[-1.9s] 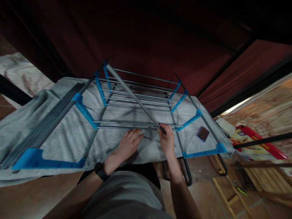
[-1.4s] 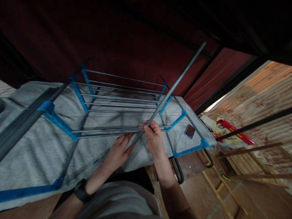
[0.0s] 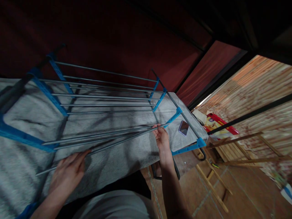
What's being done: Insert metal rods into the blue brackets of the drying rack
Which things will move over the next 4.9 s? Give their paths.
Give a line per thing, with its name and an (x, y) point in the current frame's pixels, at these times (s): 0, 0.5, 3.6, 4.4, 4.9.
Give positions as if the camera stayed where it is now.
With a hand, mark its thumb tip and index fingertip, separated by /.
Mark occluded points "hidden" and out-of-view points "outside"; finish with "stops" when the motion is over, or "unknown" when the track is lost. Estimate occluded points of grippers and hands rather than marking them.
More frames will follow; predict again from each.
gray metal rod: (116, 143) (119, 145) (120, 149) (120, 149) (122, 148)
left hand: (84, 159)/(92, 152) (95, 159)/(93, 156) unknown
right hand: (158, 127)/(159, 126) (171, 126)/(167, 127) (170, 132)/(168, 133) (166, 130)/(167, 131) (171, 131)/(169, 132)

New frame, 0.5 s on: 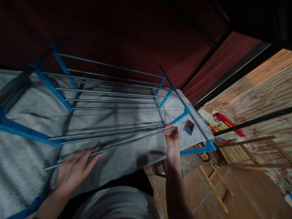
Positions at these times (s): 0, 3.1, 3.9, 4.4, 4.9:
right hand: (177, 125)/(173, 127) (175, 132)/(173, 132) (171, 130)/(172, 131) (176, 131)/(174, 132) (177, 130)/(176, 132)

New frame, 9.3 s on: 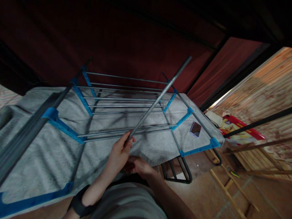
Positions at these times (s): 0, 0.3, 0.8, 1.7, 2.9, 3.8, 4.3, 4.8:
gray metal rod: (141, 123) (139, 136) (137, 140) (133, 145) (133, 148) (137, 147) (140, 145) (140, 147)
left hand: (132, 140)/(134, 135) (132, 143)/(135, 138) (128, 145)/(133, 140) (127, 149)/(132, 145) (114, 154)/(119, 150) (113, 161)/(114, 154) (110, 162)/(111, 158) (111, 162)/(113, 159)
right hand: (126, 158)/(123, 163) (139, 148)/(136, 148) (154, 139)/(153, 137) (172, 134)/(172, 133) (168, 139)/(167, 141) (176, 133)/(175, 132) (180, 129)/(179, 127) (182, 127)/(181, 130)

